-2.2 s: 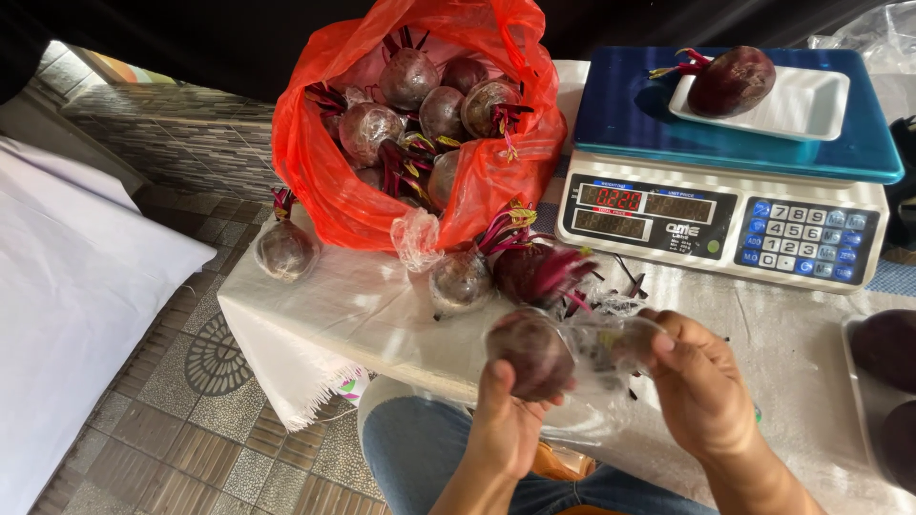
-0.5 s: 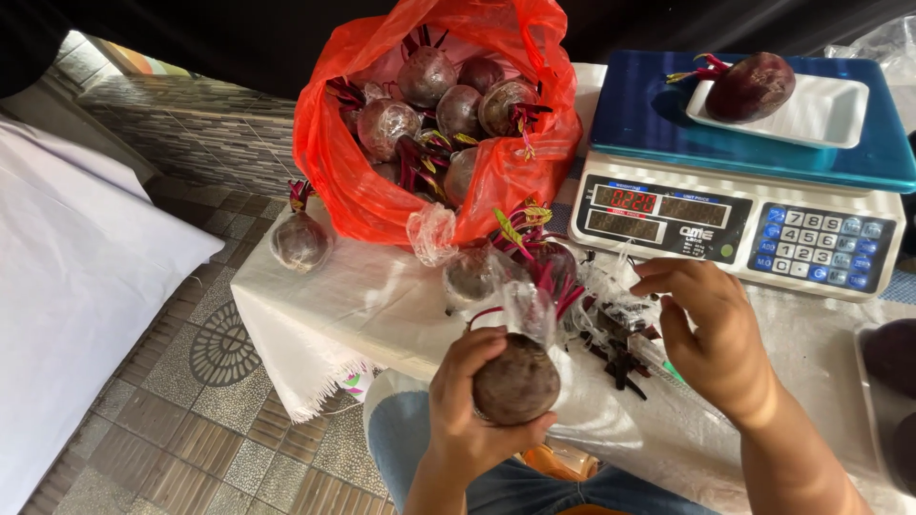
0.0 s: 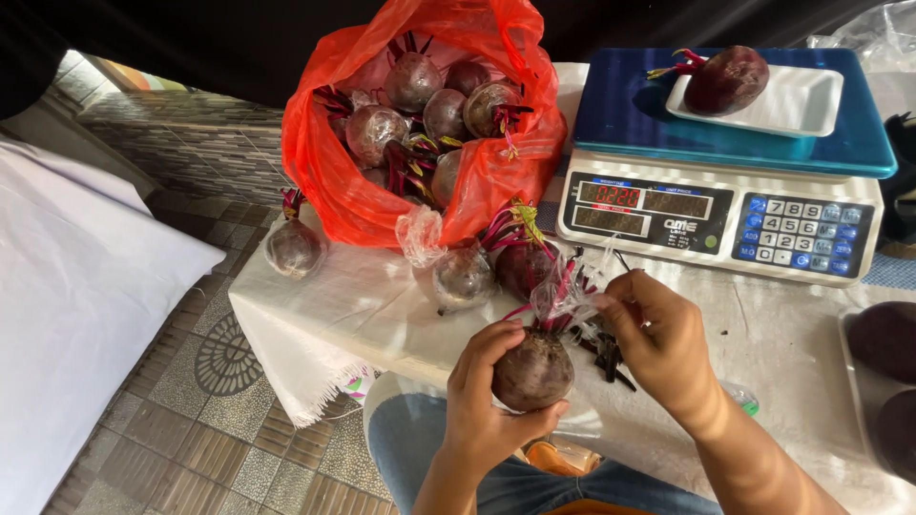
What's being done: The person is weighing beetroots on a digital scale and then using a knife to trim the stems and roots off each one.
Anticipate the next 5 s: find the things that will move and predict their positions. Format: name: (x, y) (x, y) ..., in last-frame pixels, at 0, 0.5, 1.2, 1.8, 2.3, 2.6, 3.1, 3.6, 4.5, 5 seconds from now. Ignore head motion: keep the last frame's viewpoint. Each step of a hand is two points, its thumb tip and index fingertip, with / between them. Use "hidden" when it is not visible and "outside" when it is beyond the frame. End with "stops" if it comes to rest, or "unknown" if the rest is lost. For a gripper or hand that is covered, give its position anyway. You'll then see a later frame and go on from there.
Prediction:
beetroot with long pink stems: (532, 370) (515, 372) (453, 348) (503, 337) (538, 350) (551, 365) (558, 376) (556, 382) (548, 359) (549, 363)
clear and green utility knife: (730, 393) (730, 393) (699, 371) (682, 359) (647, 353) (622, 354) (624, 344) (628, 348) (643, 348) (639, 327)
clear plastic wrap: (563, 296) (704, 252) (591, 281) (611, 296) stops
left hand: (562, 399)/(519, 337) (537, 410)/(511, 333) (432, 393)/(455, 314) (512, 378)/(493, 301) (561, 386)/(522, 310) (529, 375)/(554, 339) (541, 394)/(553, 330) (538, 401)/(560, 334) (522, 364)/(566, 357) (509, 357)/(571, 345)
right hand: (593, 303)/(606, 313) (728, 245)/(728, 253) (600, 305)/(606, 271) (680, 374)/(670, 334) (672, 369)/(650, 338) (621, 371)/(606, 348) (610, 365)/(614, 354) (601, 366)/(614, 365) (630, 359)/(623, 345) (631, 340)/(626, 330)

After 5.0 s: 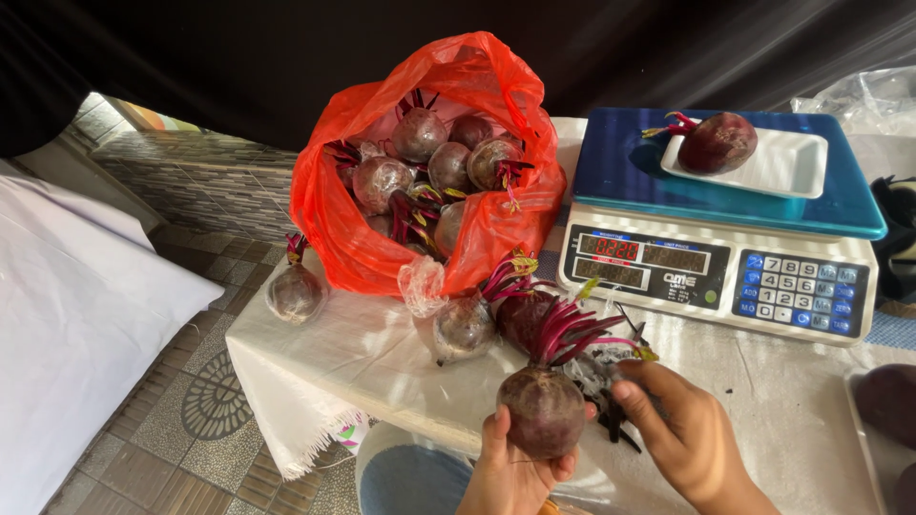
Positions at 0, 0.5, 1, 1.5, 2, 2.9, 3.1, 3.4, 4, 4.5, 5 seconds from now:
clear and green utility knife: (618, 383) (632, 390) (628, 394) (625, 398) (669, 426) (643, 442) (643, 444) (634, 428) (642, 426) (645, 418) (677, 407)
left hand: (501, 404)/(563, 392) (512, 383)/(578, 398) (511, 396)/(579, 408) (515, 403)/(571, 414) (533, 416)/(528, 370) (579, 442)/(538, 362) (560, 431)/(537, 370) (583, 449)/(534, 379) (578, 446)/(546, 375) (591, 448)/(535, 376) (587, 446)/(529, 377)
right hand: (622, 389)/(617, 378) (620, 397)/(614, 391) (613, 398)/(611, 385) (601, 400)/(604, 382) (641, 419)/(632, 427) (645, 431)/(604, 388) (643, 429)/(602, 390) (636, 435)/(606, 409) (639, 430)/(613, 404) (630, 425)/(617, 402) (665, 413)/(654, 397)

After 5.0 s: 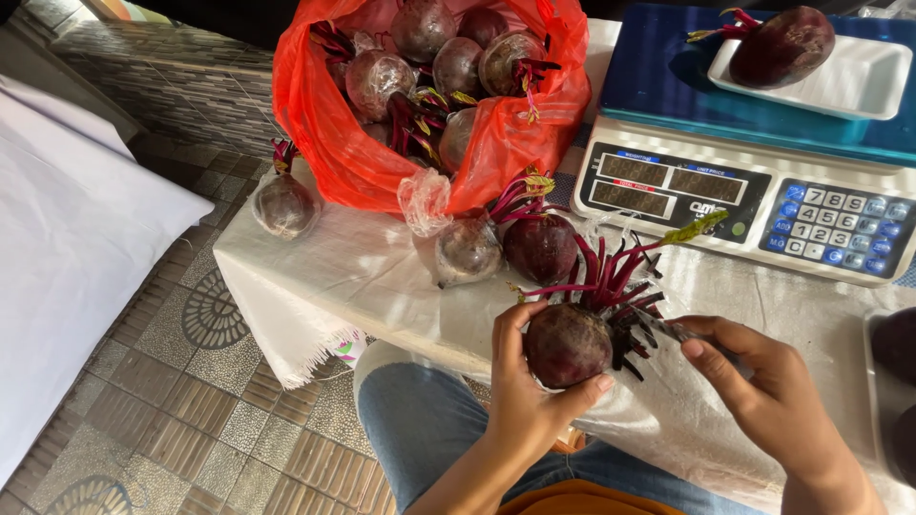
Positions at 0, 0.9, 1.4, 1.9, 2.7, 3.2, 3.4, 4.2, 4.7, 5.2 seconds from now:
beetroot with long pink stems: (567, 345) (571, 346) (574, 346) (573, 348) (577, 354) (555, 342) (554, 343) (548, 352) (530, 357) (544, 362)
clear and green utility knife: (698, 343) (677, 354) (663, 351) (655, 352) (658, 355) (675, 348) (677, 344) (663, 353) (673, 330) (683, 414)
left hand: (603, 378)/(545, 306) (608, 379)/(549, 306) (609, 380)/(552, 306) (610, 383)/(551, 309) (612, 392)/(558, 317) (566, 361)/(547, 307) (554, 361)/(545, 307) (515, 351)/(565, 336) (478, 336)/(565, 339) (531, 386)/(546, 320)
right hand: (686, 349)/(673, 332) (661, 361)/(644, 340) (643, 354)/(640, 336) (635, 350)/(629, 337) (635, 348)/(628, 344) (654, 346)/(649, 332) (665, 347)/(652, 332) (655, 352)/(629, 337) (656, 327)/(664, 314) (676, 367)/(643, 347)

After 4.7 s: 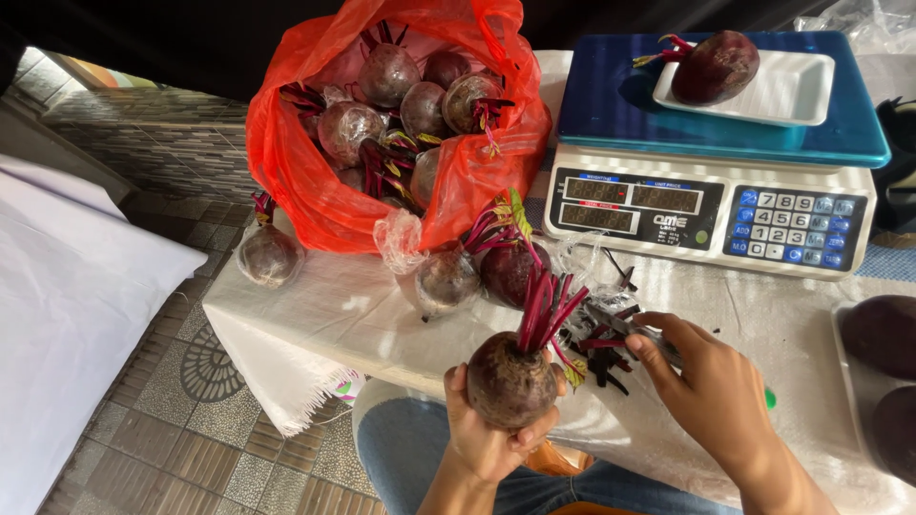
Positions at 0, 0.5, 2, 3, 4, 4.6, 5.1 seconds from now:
beetroot with long pink stems: (512, 381) (522, 385) (524, 384) (508, 356) (742, 221) (687, 314) (893, 45)
clear and green utility knife: (651, 340) (665, 423) (677, 430) (702, 352) stops
left hand: (460, 364)/(545, 360) (509, 411)/(523, 343) (519, 408)/(527, 345) (493, 372)/(492, 320) (554, 351)/(546, 329) (580, 292)/(577, 286) (622, 350)/(609, 303)
right hand: (633, 340)/(641, 325) (653, 377)/(620, 361) (631, 363)/(608, 352) (606, 308)/(625, 255) (749, 282)/(748, 176) (686, 374)/(664, 263) (840, 57)/(861, 35)

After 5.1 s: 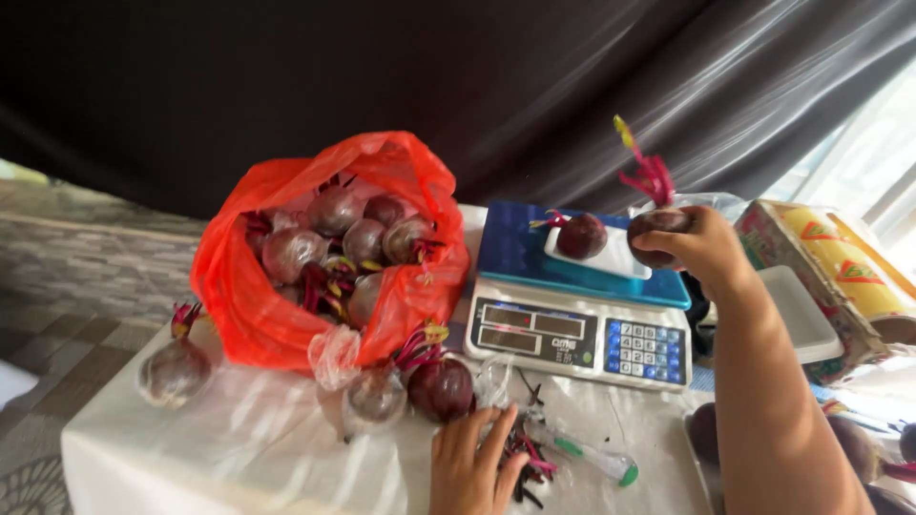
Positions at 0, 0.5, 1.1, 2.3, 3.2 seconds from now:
beetroot with long pink stems: (661, 237) (632, 245) (627, 245) (633, 243) (634, 236)
left hand: (527, 452)/(514, 409) (501, 446)/(498, 430) (498, 447)/(488, 419) (486, 461)/(471, 436) (490, 453)/(474, 427)
right hand: (637, 241)/(646, 230) (618, 240)/(636, 241) (629, 195)/(654, 192) (616, 224)/(666, 217) (630, 211)/(660, 223)

